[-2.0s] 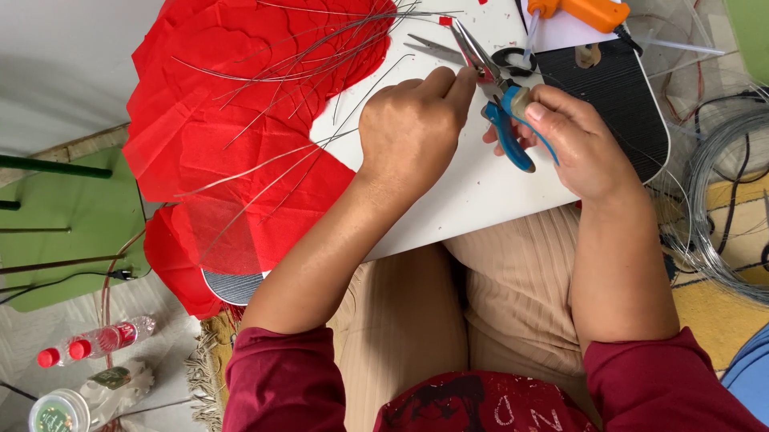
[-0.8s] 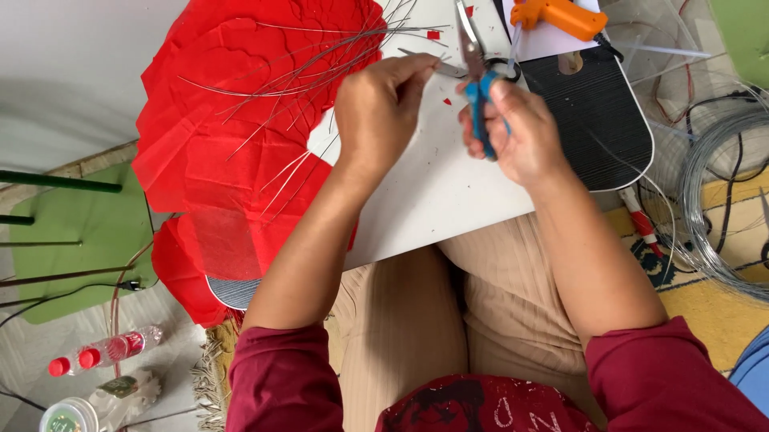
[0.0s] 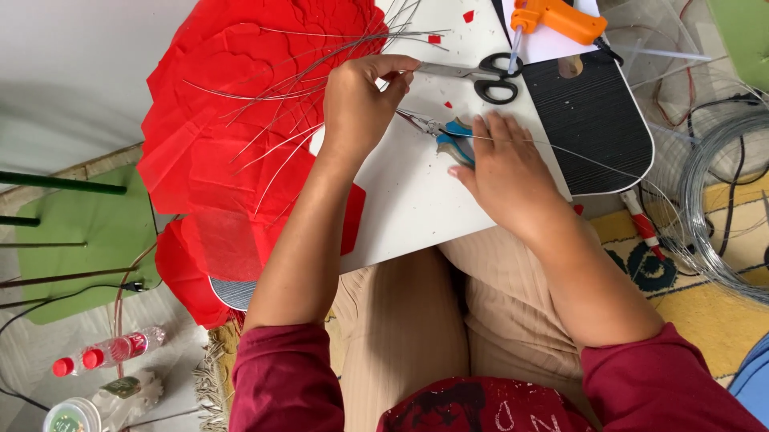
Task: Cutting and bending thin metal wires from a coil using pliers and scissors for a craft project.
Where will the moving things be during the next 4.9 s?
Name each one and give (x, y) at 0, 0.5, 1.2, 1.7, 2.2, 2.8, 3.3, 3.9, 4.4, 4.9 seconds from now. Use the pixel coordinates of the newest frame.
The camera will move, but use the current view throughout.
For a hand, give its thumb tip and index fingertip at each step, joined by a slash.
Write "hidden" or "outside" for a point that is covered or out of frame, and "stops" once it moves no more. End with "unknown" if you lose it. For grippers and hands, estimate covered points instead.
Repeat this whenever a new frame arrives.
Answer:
long wire strand from the coil: (570, 152) (575, 139) (581, 139) (610, 102) (573, 117) (658, 88) (659, 90) (652, 73) (617, 116) (568, 118)
cut piece of thin wire: (298, 136) (287, 131) (274, 140) (281, 166) (298, 182) (445, 103) (457, 109) (463, 111) (302, 147) (307, 145)
left hand: (397, 79)/(416, 65) (386, 72)/(398, 62) (366, 43)/(374, 40) (398, 70)/(400, 73) (438, 117)/(439, 69) (404, 121)/(411, 131) (391, 133)/(402, 141) (436, 120)/(445, 145) (411, 119)/(427, 138) (417, 130)/(429, 146)
right hand: (453, 170)/(476, 121) (452, 119)/(460, 133) (460, 105)/(424, 108) (470, 86)/(465, 84) (443, 119)/(442, 111) (509, 84)/(517, 83) (521, 75)/(526, 88) (507, 85)/(514, 82) (484, 121)/(483, 74) (446, 117)/(448, 123)

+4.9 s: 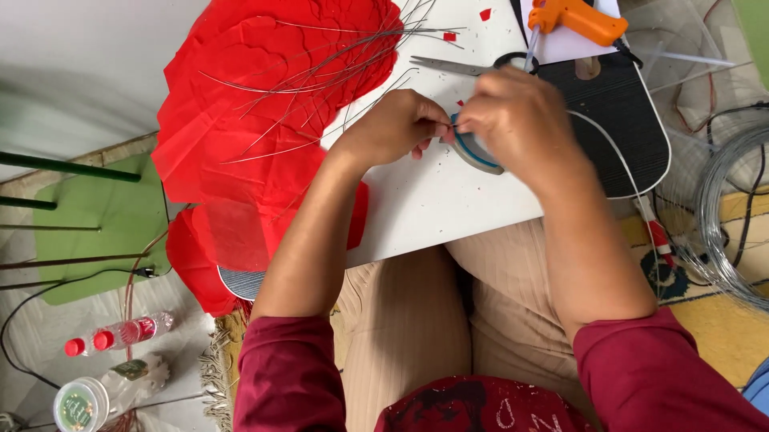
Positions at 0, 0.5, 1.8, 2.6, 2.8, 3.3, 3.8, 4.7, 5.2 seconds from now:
long wire strand from the coil: (589, 120) (680, 93) (667, 81) (649, 116) (641, 118) (644, 115) (634, 110) (655, 117) (627, 137)
cut piece of thin wire: (322, 139) (453, 89) (466, 107) (455, 115) (454, 121) (456, 120) (453, 131) (448, 141) (455, 129)
left hand: (432, 128)/(444, 144) (413, 105)/(423, 112) (432, 126)/(427, 138) (403, 132)/(436, 127) (406, 144)/(429, 136) (400, 111)/(421, 141) (445, 128)/(441, 154) (404, 156)/(416, 167) (428, 131)/(438, 147)
right hand: (463, 116)/(465, 122) (549, 70)/(546, 75) (524, 89)/(529, 85) (493, 99)/(499, 108) (486, 109)/(492, 112) (492, 106)/(493, 111) (478, 117)/(478, 126) (508, 126)/(499, 133) (476, 126)/(477, 134)

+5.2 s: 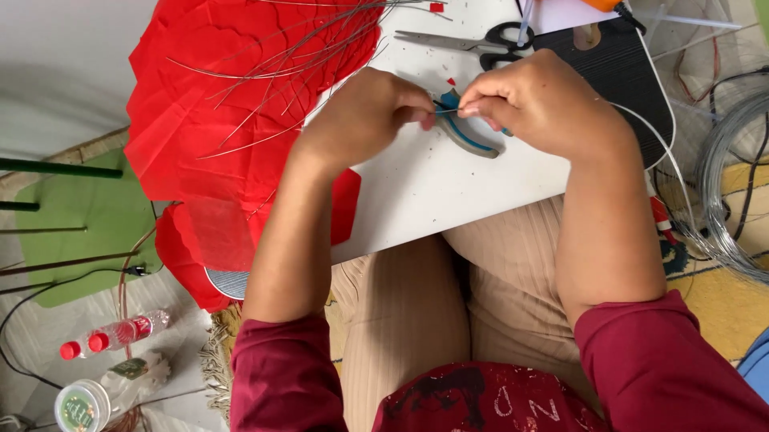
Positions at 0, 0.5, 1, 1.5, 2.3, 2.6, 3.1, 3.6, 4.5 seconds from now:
blue-handled needle-nose pliers: (454, 118) (454, 118) (454, 118) (454, 118) (454, 118) (454, 118) (454, 118) (454, 118) (463, 85)
long wire strand from the coil: (631, 113) (624, 145) (475, 107) (462, 114) (466, 108) (463, 105) (585, 74) (481, 21) outside
cut piece of thin wire: (445, 112) (446, 108) (452, 111) (458, 116) (464, 110) (464, 106) (296, 115) (275, 144) (268, 137)
left hand: (416, 114)/(426, 131) (428, 111)/(437, 128) (417, 116)/(421, 129) (429, 120)/(461, 124) (426, 116)/(457, 116) (446, 107)/(465, 109) (393, 110)/(432, 117) (390, 72)/(405, 70) (354, 56)/(383, 47)
right hand: (467, 107)/(468, 116) (463, 107)/(459, 113) (500, 100)/(491, 100) (485, 100)/(475, 107) (483, 106)/(484, 110) (477, 98)/(480, 104) (662, 70)/(632, 65) (529, 103)/(536, 71) (490, 107)/(489, 114)

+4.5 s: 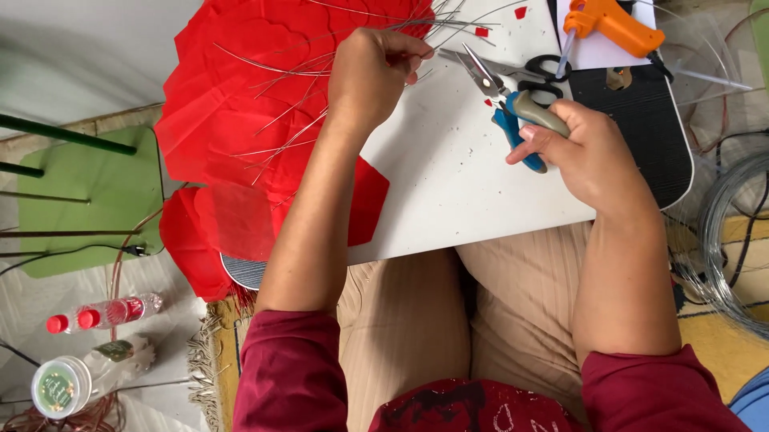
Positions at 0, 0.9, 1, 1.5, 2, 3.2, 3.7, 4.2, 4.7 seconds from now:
blue-handled needle-nose pliers: (507, 103) (504, 103) (505, 100) (499, 101) (506, 101) (516, 86) (490, 120) (515, 135) (515, 135)
long wire strand from the coil: (493, 10) (519, 63) (518, 63) (522, 49) (531, 50) (539, 46) (551, 179) (597, 137) (625, 134)
cut piece of thin wire: (306, 128) (331, 138) (331, 139) (329, 140) (335, 137) (337, 133) (329, 130) (451, 86) (347, 131)
left hand: (402, 63)/(430, 58) (446, 87)/(471, 87) (446, 87)/(471, 89) (449, 86)/(469, 82) (447, 86)/(471, 85) (439, 78)/(476, 63) (442, 66)/(458, 60) (453, 68)/(455, 71) (474, 53)/(491, 37)
right hand: (527, 127)/(523, 134) (523, 117)/(510, 112) (530, 115)/(516, 112) (515, 127)/(504, 121) (512, 127)/(505, 119) (514, 90)/(491, 114) (467, 140)/(501, 123) (490, 105)/(486, 110) (487, 120)/(489, 120)

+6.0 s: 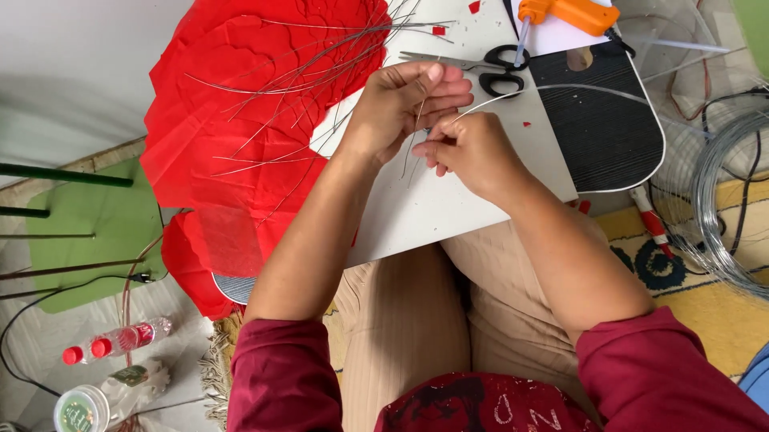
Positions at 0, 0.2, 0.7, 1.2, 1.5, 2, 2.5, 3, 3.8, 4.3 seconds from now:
long wire strand from the coil: (571, 86) (569, 86) (570, 83) (609, 64) (650, 49) (511, 94) (482, 65) (530, 64) (617, 104) (642, 113)
cut piece of thin wire: (417, 120) (424, 131) (483, 85) (467, 100) (474, 104) (477, 117) (453, 86) (459, 93) (466, 99) (466, 107)
left hand: (436, 71)/(454, 75) (460, 90)/(475, 95) (466, 96)/(470, 119) (456, 108)/(475, 116) (448, 125)/(478, 122) (460, 133)/(472, 135) (449, 93)/(454, 107) (448, 101)/(457, 115) (454, 105)/(466, 116) (424, 116)/(428, 130)
right hand: (416, 146)/(432, 158) (419, 145)/(422, 156) (435, 141)/(436, 164) (511, 63)/(501, 76) (559, 35)/(551, 44) (576, 22)/(574, 38) (464, 110)/(490, 117) (556, 44)/(557, 57) (483, 92)/(494, 70) (519, 83)/(503, 104)

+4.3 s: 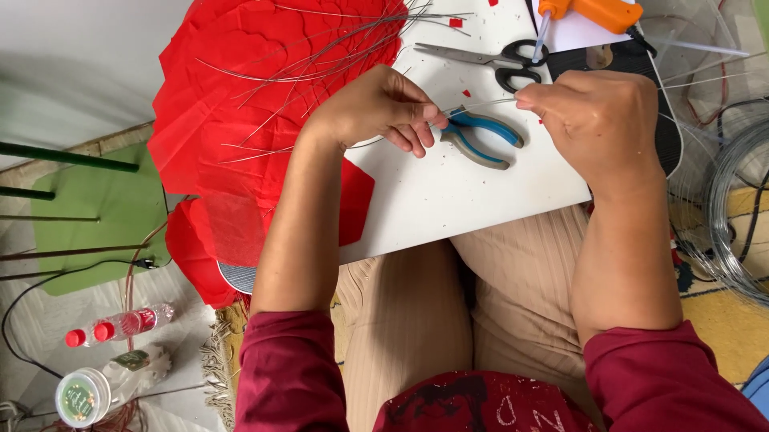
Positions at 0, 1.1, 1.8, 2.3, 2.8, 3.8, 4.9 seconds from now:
long wire strand from the coil: (667, 116) (663, 124) (662, 129) (659, 131) (631, 159) (472, 108) (476, 120)
cut piece of thin wire: (483, 103) (484, 112) (489, 108) (491, 106) (472, 115) (466, 107) (471, 120)
left hand: (441, 112)/(443, 126) (432, 135)/(446, 127) (430, 131)/(446, 122) (435, 119)/(430, 126) (408, 121)/(456, 123) (412, 106)/(438, 112) (450, 127)/(451, 139)
right hand: (539, 81)/(522, 101) (518, 90)/(510, 107) (521, 91)/(516, 103) (534, 89)/(519, 102) (503, 111)/(494, 114) (507, 108)/(497, 117) (493, 118)/(485, 133)

